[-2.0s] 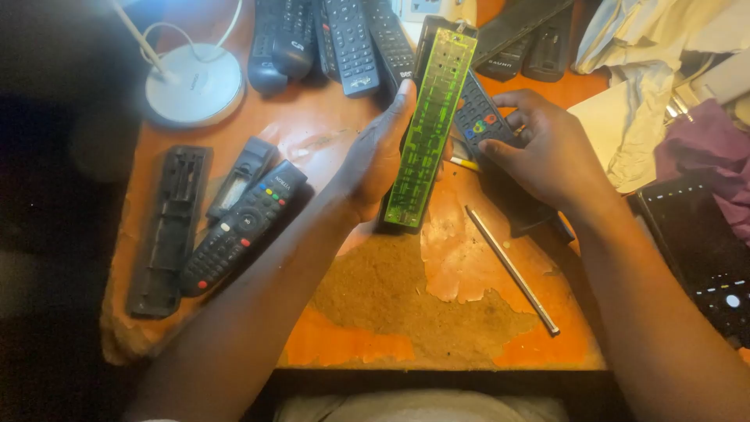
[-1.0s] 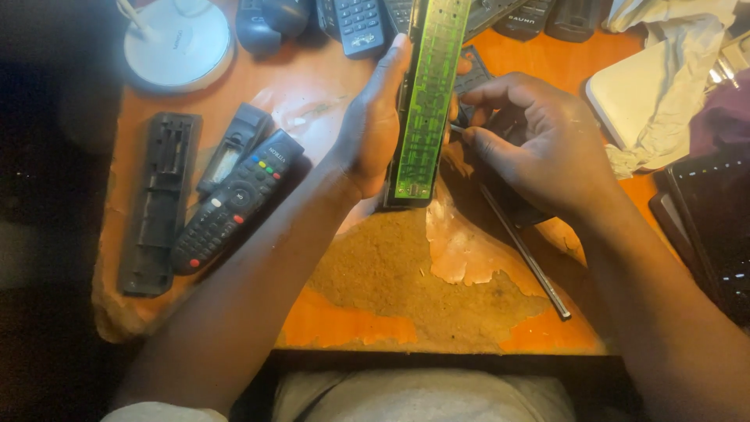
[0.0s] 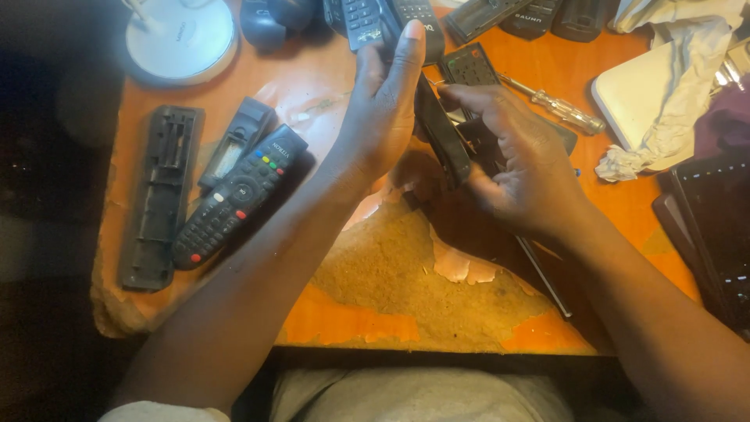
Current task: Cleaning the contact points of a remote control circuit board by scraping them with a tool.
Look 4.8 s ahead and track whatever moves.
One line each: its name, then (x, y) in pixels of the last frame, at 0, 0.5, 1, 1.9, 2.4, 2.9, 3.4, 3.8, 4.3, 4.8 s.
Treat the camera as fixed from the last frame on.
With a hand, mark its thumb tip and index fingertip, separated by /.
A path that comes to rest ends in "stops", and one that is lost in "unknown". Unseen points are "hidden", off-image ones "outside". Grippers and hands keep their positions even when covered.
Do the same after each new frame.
green and brown circuit board: (438, 117) (429, 107) (434, 109) (463, 90) (454, 91) (448, 89) (457, 93) (486, 90) (493, 84) (451, 63)
black remote back casing: (431, 117) (422, 112) (429, 114) (453, 110) (453, 109) (451, 106) (459, 120) (462, 114) (439, 116) (411, 115)
left hand: (410, 31)/(410, 52) (399, 23)/(406, 63) (416, 29)/(422, 63) (456, 44)/outside (447, 53)/(460, 4) (447, 59)/(458, 32) (462, 68)/(467, 62) (473, 81)/(480, 72) (453, 41)/(453, 73) (415, 91)/(401, 83)
right hand: (446, 156)/(444, 91) (446, 162)/(444, 106) (445, 166)/(441, 114) (445, 174)/(432, 120) (447, 178)/(440, 113) (440, 181)/(447, 106) (439, 188)/(457, 110) (445, 183)/(445, 99) (458, 166)/(454, 106) (467, 142)/(444, 107)

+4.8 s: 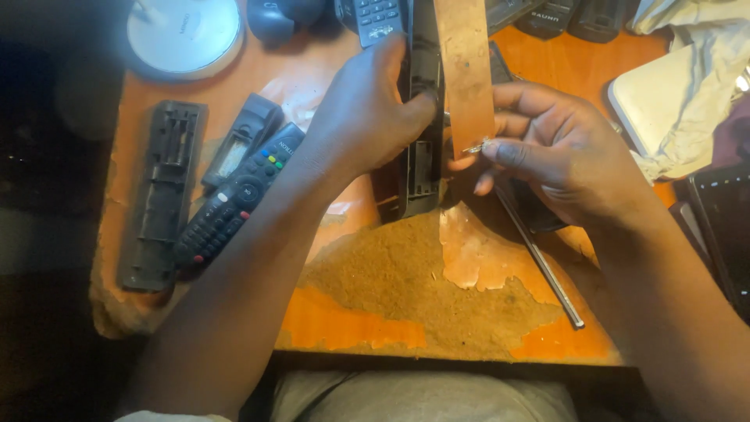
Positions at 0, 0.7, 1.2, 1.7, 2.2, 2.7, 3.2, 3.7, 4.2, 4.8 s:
green and brown circuit board: (466, 64) (461, 27) (505, 29) (504, 39) (499, 45) (493, 45) (471, 33) (455, 30) (459, 33) (454, 44)
black remote back casing: (422, 117) (421, 106) (433, 105) (444, 101) (449, 116) (433, 136) (440, 164) stops
left hand: (426, 92)/(412, 83) (422, 92)/(397, 62) (430, 83)/(416, 77) (439, 83)/(422, 72) (442, 88)/(426, 84) (432, 109)/(412, 100) (492, 75)/(472, 69) (462, 63)/(444, 84) (461, 44)/(454, 79) (457, 49)/(438, 83)
right hand: (481, 148)/(456, 110) (485, 147)/(462, 114) (506, 120)/(493, 86) (507, 121)/(494, 84) (504, 123)/(491, 88) (498, 124)/(486, 93) (470, 149)/(473, 102) (487, 129)/(483, 106) (491, 127)/(484, 112) (490, 129)/(482, 122)

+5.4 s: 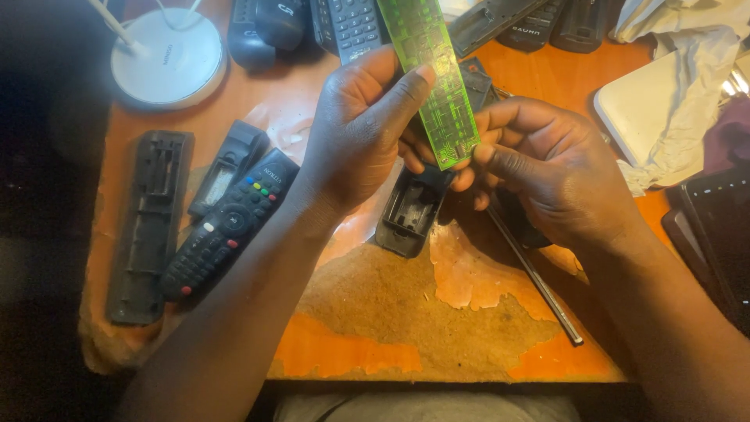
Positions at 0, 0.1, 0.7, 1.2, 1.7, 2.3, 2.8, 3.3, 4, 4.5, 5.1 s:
green and brown circuit board: (430, 70) (431, 71) (432, 73) (431, 75) (422, 64) (407, 71) (410, 77) (414, 72) (397, 10) (413, 59) (482, 105)
left hand: (432, 74)/(425, 103) (433, 74)/(412, 107) (432, 71)/(425, 103) (425, 69)/(426, 94) (460, 94)/(448, 68) (463, 87)/(421, 81) (462, 88)/(420, 76) (452, 98)/(435, 46) (475, 111)/(447, 69) (457, 122)/(491, 103) (505, 167)/(503, 200)
right hand: (475, 149)/(463, 140) (474, 150)/(462, 141) (472, 151)/(464, 140) (477, 144)/(457, 150) (508, 124)/(478, 154) (470, 147)/(466, 143) (468, 146)/(465, 148) (468, 143)/(471, 141) (469, 151)/(476, 152) (482, 145)/(493, 162) (528, 112)/(519, 111)

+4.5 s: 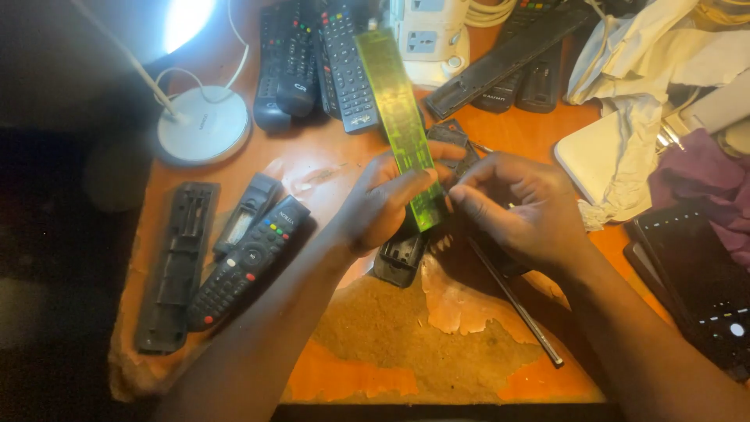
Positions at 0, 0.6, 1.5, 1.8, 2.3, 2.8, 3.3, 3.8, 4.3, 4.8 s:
green and brown circuit board: (398, 127) (452, 160) (463, 165) (482, 145) (451, 134) (448, 134) (446, 135) (453, 160) (450, 169) (451, 171)
left hand: (434, 173)/(462, 157) (472, 207)/(476, 234) (483, 228)/(462, 245) (449, 171)/(424, 199) (427, 171)/(413, 118) (427, 172)/(410, 122) (425, 170)/(408, 125) (418, 172)/(421, 210) (419, 174)/(423, 232) (420, 178)/(423, 233)
right hand: (456, 190)/(465, 203) (486, 165)/(481, 164) (477, 175)/(483, 194) (502, 165)/(477, 149) (542, 146)/(531, 112) (538, 145)/(544, 116) (531, 146)/(542, 117) (543, 130)/(534, 121) (541, 128)/(520, 129) (541, 129)/(527, 141)

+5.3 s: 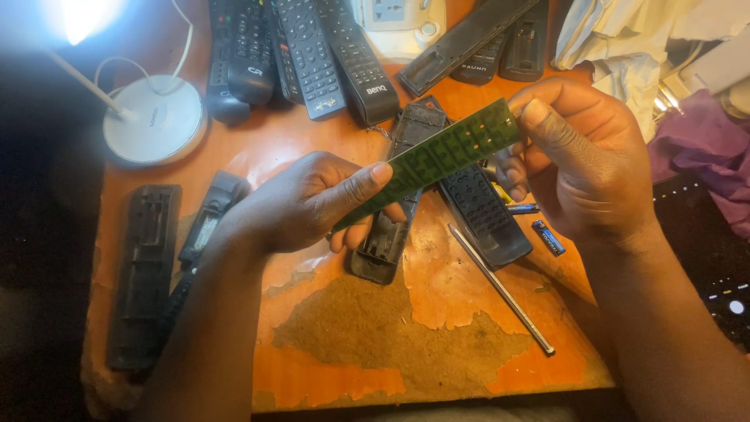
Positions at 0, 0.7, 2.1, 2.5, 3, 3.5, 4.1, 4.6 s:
green and brown circuit board: (430, 161) (408, 121) (380, 235) (389, 258) (391, 273) (380, 268) (353, 211) (349, 199)
left hand: (385, 173)/(397, 226) (373, 165)/(358, 103) (455, 209)/(440, 162) (460, 212)/(461, 182) (451, 203)/(464, 204) (448, 201)/(458, 203) (425, 189)/(396, 182) (422, 185)/(385, 170)
right hand: (526, 111)/(509, 124) (531, 97)/(515, 97) (499, 128)/(488, 124) (497, 133)/(489, 124) (500, 131)/(483, 128) (505, 131)/(485, 128) (502, 133)/(490, 128) (491, 140)/(490, 129)

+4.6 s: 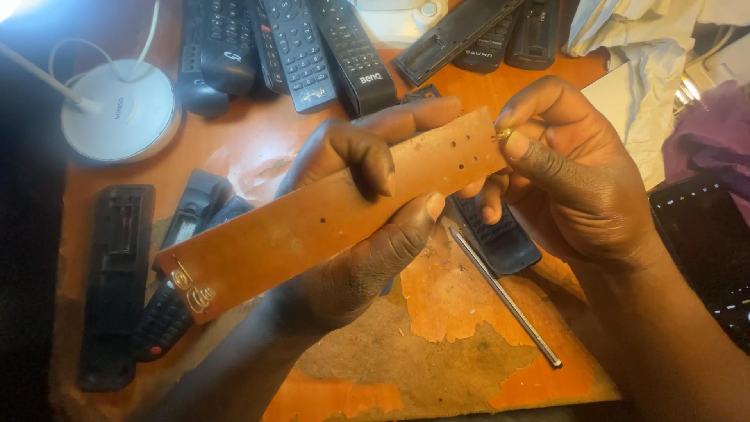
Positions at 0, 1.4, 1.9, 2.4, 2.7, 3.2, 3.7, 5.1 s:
green and brown circuit board: (340, 213) (361, 283) (376, 291) (409, 291) (424, 299) (333, 261) (317, 177) (397, 170)
thin metal scraping tool: (505, 298) (505, 298) (505, 298) (505, 298) (505, 298) (505, 298) (505, 298) (634, 305)
left hand: (427, 201)/(383, 182) (453, 216)/(457, 162) (446, 201)/(464, 177) (448, 207)/(471, 175) (454, 219)/(475, 182) (424, 206)/(435, 167) (413, 199)/(399, 182) (470, 263)/(463, 215)
right hand: (507, 142)/(504, 128) (492, 155)/(487, 143) (490, 154)/(471, 142) (475, 161)/(475, 139) (461, 164)/(470, 153) (453, 167)/(450, 167) (516, 237)/(521, 226) (548, 276)/(543, 249)

